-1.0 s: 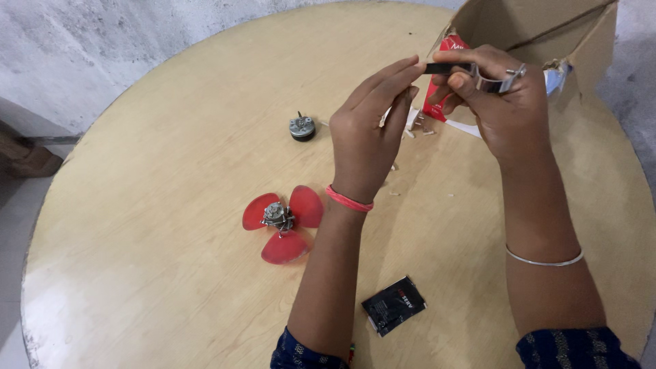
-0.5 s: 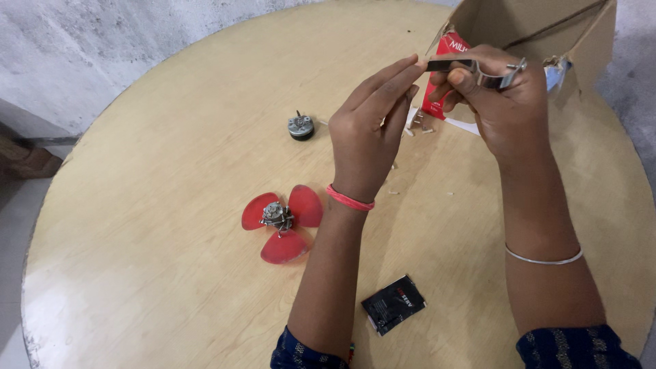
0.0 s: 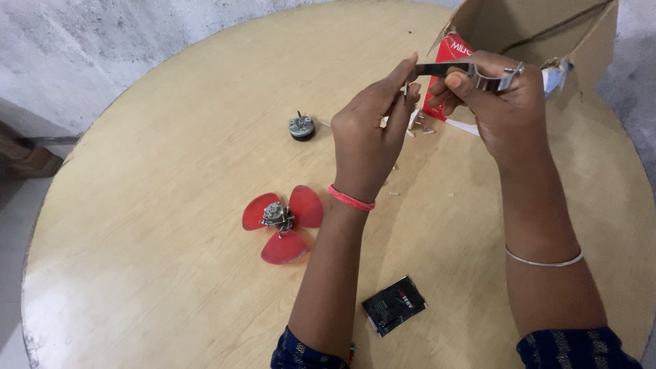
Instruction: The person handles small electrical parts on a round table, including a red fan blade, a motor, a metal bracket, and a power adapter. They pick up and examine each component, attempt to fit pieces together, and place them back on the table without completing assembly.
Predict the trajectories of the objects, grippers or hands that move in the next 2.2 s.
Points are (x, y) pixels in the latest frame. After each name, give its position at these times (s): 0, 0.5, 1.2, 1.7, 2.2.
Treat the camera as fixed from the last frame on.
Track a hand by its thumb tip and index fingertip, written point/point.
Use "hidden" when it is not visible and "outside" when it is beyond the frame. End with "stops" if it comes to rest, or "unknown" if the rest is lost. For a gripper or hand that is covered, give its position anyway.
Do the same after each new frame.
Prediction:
right hand: (451, 75)/(443, 81) (453, 77)/(443, 79) (449, 78)/(459, 69) (440, 92)/(445, 88) (444, 81)/(448, 82)

